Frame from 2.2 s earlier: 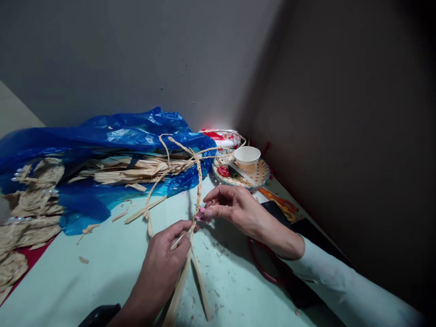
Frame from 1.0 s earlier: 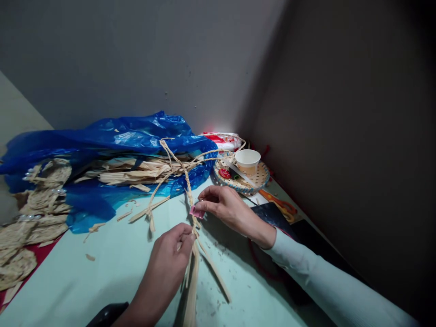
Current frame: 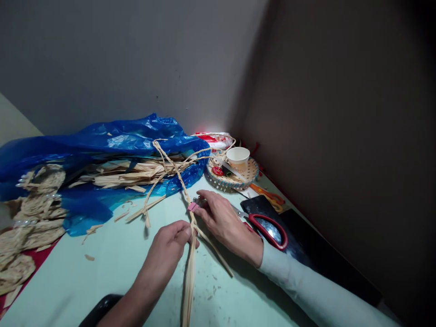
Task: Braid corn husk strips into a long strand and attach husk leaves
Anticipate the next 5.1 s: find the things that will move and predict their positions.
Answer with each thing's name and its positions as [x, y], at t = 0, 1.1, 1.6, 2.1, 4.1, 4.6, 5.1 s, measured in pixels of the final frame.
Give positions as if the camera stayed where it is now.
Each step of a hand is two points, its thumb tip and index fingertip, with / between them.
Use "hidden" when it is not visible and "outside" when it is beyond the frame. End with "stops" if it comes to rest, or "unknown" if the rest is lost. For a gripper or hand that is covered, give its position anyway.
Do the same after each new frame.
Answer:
left hand: [196, 227]/[197, 243] [198, 225]/[199, 235] [200, 225]/[195, 223] [202, 218]/[196, 229] unknown
right hand: [198, 207]/[195, 203] [205, 225]/[202, 232] [206, 233]/[204, 237] [206, 237]/[204, 240] [144, 171]/[144, 172] [140, 169]/[141, 164] [145, 168]/[147, 164]

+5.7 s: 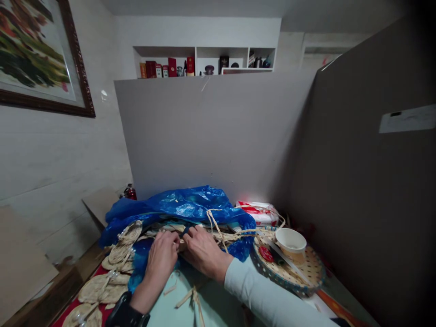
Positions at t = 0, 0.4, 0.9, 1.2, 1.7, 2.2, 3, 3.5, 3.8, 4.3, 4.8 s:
corn husk leaf: [181, 240] [177, 224] [179, 204] [185, 204] [177, 225] [154, 192] [258, 273] [290, 299] [275, 295] [270, 320] outside
left hand: [175, 243]/[179, 245] [171, 217]/[168, 220] [169, 219]/[170, 215] [182, 241]/[190, 245] [164, 220]/[170, 221] [134, 199]/[131, 200] [263, 275]/[253, 277] [302, 323]/[283, 299] [284, 305]/[273, 302] [278, 291]/[267, 294] [276, 293]/[264, 292]
right hand: [184, 250]/[186, 246] [192, 230]/[189, 230] [195, 216]/[194, 221] [202, 215]/[200, 220] [190, 235]/[190, 227] [200, 229]/[197, 227] [263, 277]/[264, 288] [297, 314]/[294, 306] [278, 299]/[279, 299] [271, 318]/[284, 326] outside

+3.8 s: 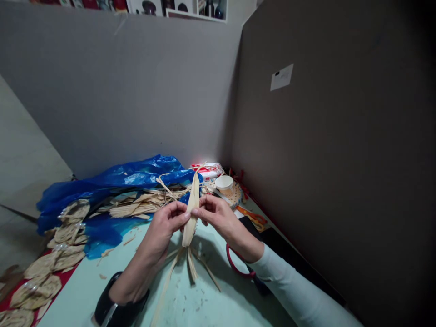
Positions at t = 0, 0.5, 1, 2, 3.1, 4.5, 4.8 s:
braided corn husk strand: [171, 195] [171, 195] [171, 195] [171, 195] [171, 195] [182, 213] [184, 214]
corn husk leaf: [192, 209] [186, 222] [189, 226] [196, 235] [149, 230] [207, 239] [207, 240]
narrow corn husk strip: hidden hidden hidden hidden [253, 213] [268, 237] [268, 237]
left hand: [195, 212]/[192, 214] [192, 206]/[189, 211] [190, 206]/[186, 210] [198, 216]/[195, 211] [169, 208]/[162, 214] [193, 242]/[192, 249] [197, 237]/[191, 248]
right hand: [191, 209]/[196, 211] [185, 220]/[195, 222] [191, 225]/[198, 223] [188, 216]/[195, 221] [260, 211]/[261, 225] [200, 246]/[196, 251] [200, 246]/[197, 252]

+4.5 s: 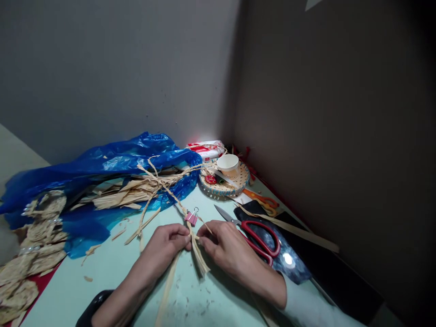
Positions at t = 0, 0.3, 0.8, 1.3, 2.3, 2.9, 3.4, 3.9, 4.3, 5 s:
corn husk leaf: [210, 231] [209, 233] [212, 219] [204, 282] [201, 287] [237, 313] [220, 292] [203, 293] [198, 299] [182, 291]
right hand: [202, 240]/[197, 246] [202, 241]/[198, 248] [212, 222]/[203, 235] [198, 240]/[199, 245] [193, 246]/[192, 254] [202, 240]/[199, 245] [203, 239]/[202, 243] [206, 245]/[196, 231] [200, 259]/[190, 249] [190, 235]/[195, 240]

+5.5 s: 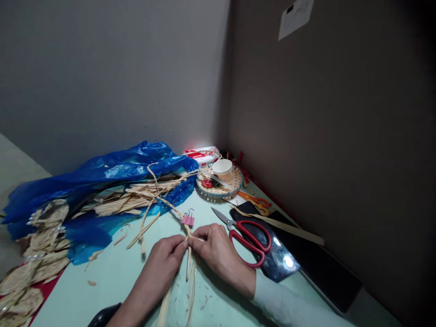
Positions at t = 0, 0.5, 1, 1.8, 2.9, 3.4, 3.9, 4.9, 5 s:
corn husk leaf: [191, 286] [197, 293] [203, 313] [216, 283] hidden [217, 281] [225, 286] [223, 280] [224, 281]
left hand: [193, 240]/[185, 257] [189, 251]/[194, 262] [189, 265]/[199, 260] [199, 241]/[196, 254] [193, 239]/[184, 254] [193, 239]/[188, 253] [193, 242]/[191, 255] [201, 281]/[211, 272] [211, 271]/[210, 291]
right hand: [191, 239]/[196, 254] [192, 240]/[193, 255] [193, 244]/[189, 253] [193, 240]/[195, 257] [197, 277]/[189, 276] [194, 239]/[193, 250] [191, 241]/[200, 256] [195, 248]/[192, 260] [197, 246]/[192, 259]

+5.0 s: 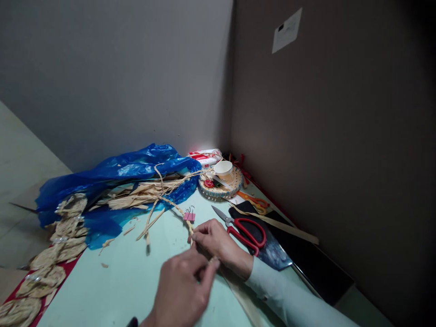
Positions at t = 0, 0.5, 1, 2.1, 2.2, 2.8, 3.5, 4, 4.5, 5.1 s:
corn husk leaf: [219, 270] [226, 273] hidden [174, 286] [178, 288] [187, 292] [205, 264] [203, 270] [172, 298] [168, 298]
left hand: [207, 260]/[206, 278] [195, 232]/[192, 242] [194, 237]/[190, 252] [193, 239]/[191, 245] [193, 238]/[189, 243] [185, 243]/[185, 260] [196, 239]/[192, 245] [197, 242]/[188, 258] [194, 242]/[196, 249] [195, 243]/[196, 245]
right hand: [196, 238]/[191, 249] [193, 240]/[186, 257] [201, 248]/[196, 254] [191, 240]/[187, 242] [193, 246]/[189, 246] [192, 239]/[191, 254] [194, 238]/[188, 255] [204, 247]/[199, 253] unknown

